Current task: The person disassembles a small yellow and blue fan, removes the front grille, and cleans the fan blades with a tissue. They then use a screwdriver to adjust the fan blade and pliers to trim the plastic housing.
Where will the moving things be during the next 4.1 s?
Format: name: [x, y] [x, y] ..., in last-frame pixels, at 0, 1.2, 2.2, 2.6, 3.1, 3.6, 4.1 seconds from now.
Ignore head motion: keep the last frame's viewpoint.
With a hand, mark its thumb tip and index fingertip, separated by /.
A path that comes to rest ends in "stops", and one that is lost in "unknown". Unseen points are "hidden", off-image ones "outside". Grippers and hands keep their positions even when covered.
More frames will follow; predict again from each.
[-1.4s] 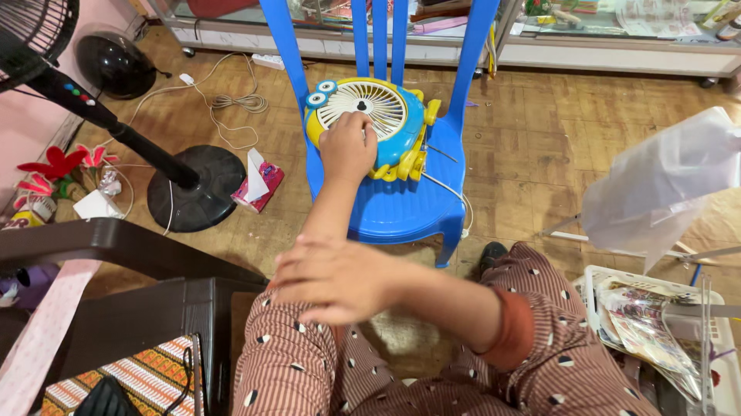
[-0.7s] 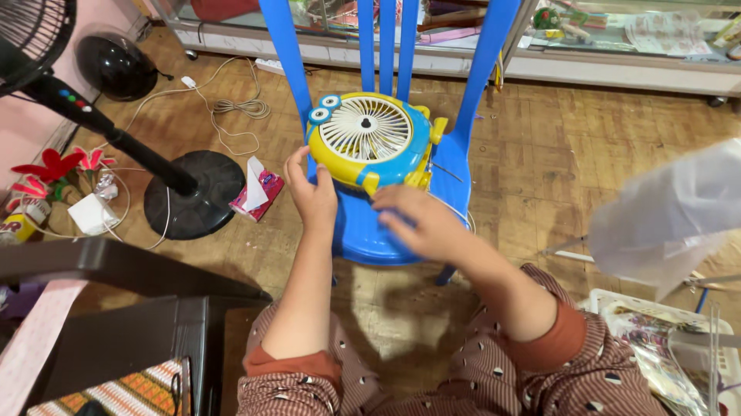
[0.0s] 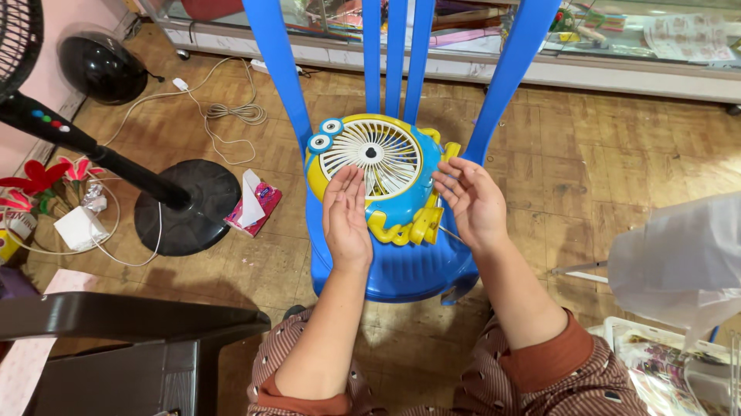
minion-face front fan grille: [373, 168] [378, 172] [371, 168] [384, 182] [395, 130] [387, 119] [555, 81]
yellow fan housing with white blades: [417, 226] [415, 234] [388, 247] [391, 236] [391, 236] [391, 236] [372, 182]
left hand: [341, 194]/[347, 168] [340, 183]/[306, 173] [315, 164]/[299, 144] [311, 174]/[306, 147] [312, 194]/[329, 193] [301, 192]/[323, 193] [320, 185]/[323, 180]
right hand: [470, 170]/[454, 161] [456, 163]/[466, 149] [442, 170]/[454, 153] [469, 174]/[465, 161] [485, 179]/[496, 143] [455, 194]/[504, 147] [593, 143]/[576, 121]

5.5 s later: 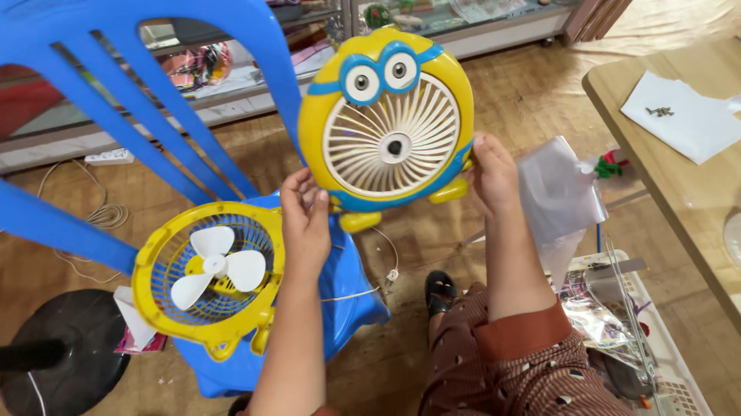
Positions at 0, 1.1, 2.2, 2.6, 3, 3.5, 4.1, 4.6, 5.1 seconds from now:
minion-face front fan grille: [390, 133] [395, 206] [398, 247] stops
yellow fan housing with white blades: [217, 272] [217, 272] [217, 272] [217, 272] [217, 272] [217, 272] [251, 256] [254, 260] [253, 272]
left hand: [327, 193]/[310, 169] [369, 192]/[359, 175] [653, 140]/[679, 98] [663, 144]/[668, 97] [547, 112]/[538, 50] [258, 218]/[288, 194] [203, 279]/[173, 275] [199, 287]/[194, 269] [201, 306]/[184, 283]
right hand: [480, 137]/[464, 136] [366, 228]/[363, 229] [543, 85]/[530, 78] [547, 88]/[532, 78] [520, 87]/[495, 59] [313, 232]/[301, 189] [325, 215]/[321, 211] [341, 224]/[348, 222] [350, 231]/[352, 223]

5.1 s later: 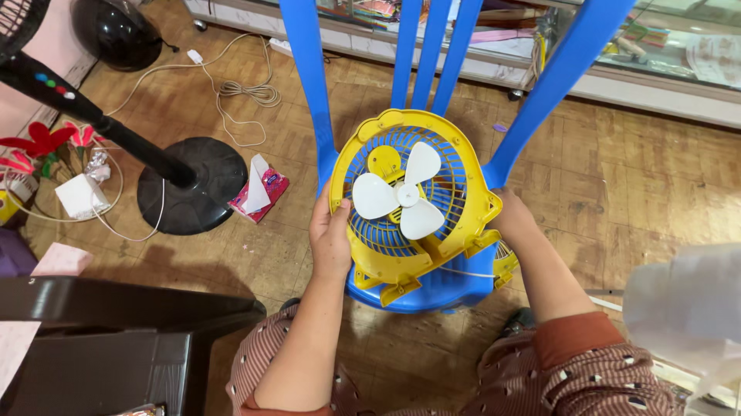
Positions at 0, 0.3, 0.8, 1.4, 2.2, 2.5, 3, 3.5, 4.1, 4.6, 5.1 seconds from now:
yellow fan housing with white blades: [408, 196] [410, 201] [377, 204] [382, 200] [390, 207] [382, 196] [396, 205] [399, 212] [399, 210] [398, 210] [397, 217]
slim clear-handled screwdriver: [464, 216] [464, 216] [464, 216] [468, 225] [471, 186] [387, 203] [386, 207] [387, 213] [378, 217] [385, 214] [378, 218]
brown-handled screwdriver: hidden hidden [466, 184] [482, 194] [482, 194] hidden hidden hidden hidden hidden hidden
left hand: [347, 202]/[341, 175] [349, 207]/[343, 179] [318, 205]/[316, 186] [337, 225]/[321, 207] [326, 252]/[307, 237] [318, 189]/[320, 176] [356, 218]/[344, 185] [359, 224]/[346, 189] [359, 225]/[346, 189] [358, 227]/[346, 189] [350, 224]/[341, 190]
right hand: [477, 211]/[480, 205] [480, 218]/[478, 203] [494, 205]/[498, 200] [467, 227]/[460, 217] [486, 163]/[495, 160] [402, 200]/[406, 186] [397, 212]/[395, 198] [399, 217]/[397, 202] [390, 220]/[389, 210] [397, 213]/[400, 199] [396, 216]/[392, 204]

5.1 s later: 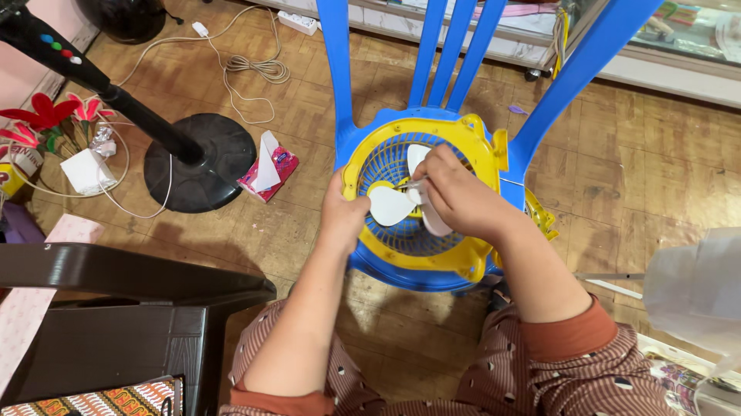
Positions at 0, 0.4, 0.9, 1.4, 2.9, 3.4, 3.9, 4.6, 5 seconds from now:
yellow fan housing with white blades: [419, 192] [415, 206] [417, 211] [416, 209] [422, 213] [422, 213] [426, 211] [426, 208] [427, 201]
slim clear-handled screwdriver: [412, 185] [402, 184] [404, 183] [399, 179] [406, 182] [398, 187] [391, 186] [403, 190] [416, 188]
left hand: [368, 199]/[359, 164] [368, 196]/[357, 165] [380, 212]/[354, 166] [379, 206]/[351, 168] [398, 197]/[391, 188] [397, 197]/[394, 184] [393, 195]/[391, 184] [373, 192]/[359, 163] [362, 182]/[357, 160]
right hand: [421, 189]/[417, 176] [410, 188]/[402, 174] [399, 181]/[409, 172] [384, 182]/[383, 165] [390, 190]/[404, 173] [389, 195]/[395, 181] [387, 198]/[391, 179] [408, 189]/[408, 178] [424, 200]/[421, 187]

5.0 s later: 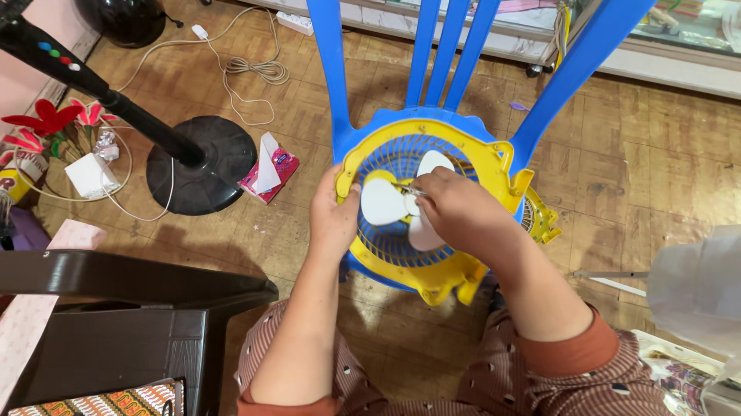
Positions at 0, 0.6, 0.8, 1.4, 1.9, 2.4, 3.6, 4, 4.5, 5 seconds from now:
yellow fan housing with white blades: [423, 202] [407, 184] [410, 189] [420, 190] [415, 191] [425, 187] [434, 166] [422, 169] [424, 183] [416, 188]
slim clear-handled screwdriver: [410, 191] [400, 198] [401, 196] [401, 188] [395, 185] [415, 194] [424, 193] [413, 188] [407, 199] [449, 162]
left hand: [358, 185]/[353, 163] [347, 182]/[339, 160] [353, 187]/[344, 162] [357, 190]/[349, 164] [352, 199]/[346, 166] [364, 205]/[362, 168] [395, 225]/[400, 209] [385, 229]/[382, 217] [359, 222]/[350, 203] [341, 205]/[330, 178]
right hand: [418, 202]/[415, 189] [407, 216]/[407, 199] [409, 211]/[412, 194] [414, 211]/[410, 192] [429, 220]/[413, 190] [421, 214]/[432, 206] [427, 201]/[428, 193] [423, 208]/[424, 198] [405, 208]/[414, 207] [439, 209]/[441, 212]

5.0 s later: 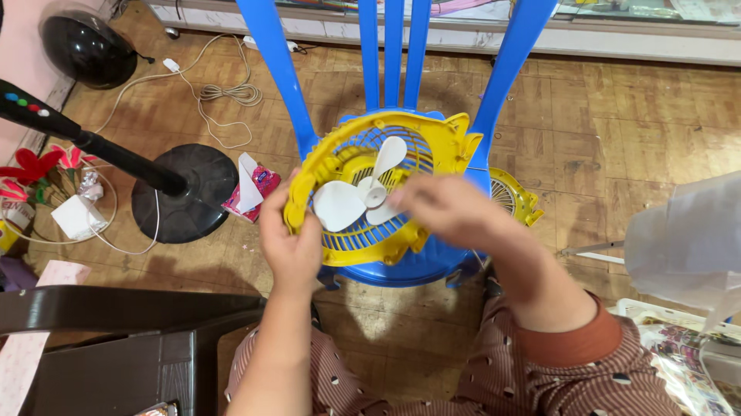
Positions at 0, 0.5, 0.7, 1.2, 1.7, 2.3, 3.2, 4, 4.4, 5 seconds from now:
yellow fan housing with white blades: [376, 185] [367, 194] [373, 183] [375, 167] [353, 141] [410, 177] [396, 136] stops
slim clear-handled screwdriver: [412, 158] [443, 127] [455, 135] [484, 126] [464, 238] [505, 108] [492, 117] [459, 166] [402, 190] [343, 210]
left hand: [311, 210]/[296, 185] [304, 186]/[283, 162] [316, 190]/[296, 178] [342, 210]/[336, 189] [313, 210]/[295, 177] [347, 210]/[334, 177] [342, 161]/[325, 142] [350, 177]/[315, 139] [307, 165]/[305, 159] [235, 205]/[232, 202]
right hand: [397, 202]/[404, 204] [427, 159]/[447, 159] [438, 158]/[454, 162] [466, 150]/[471, 154] [447, 187]/[425, 196] [480, 133]/[490, 133] [462, 138]/[482, 140] [449, 144]/[450, 123] [380, 185]/[394, 191] [338, 226]/[328, 217]

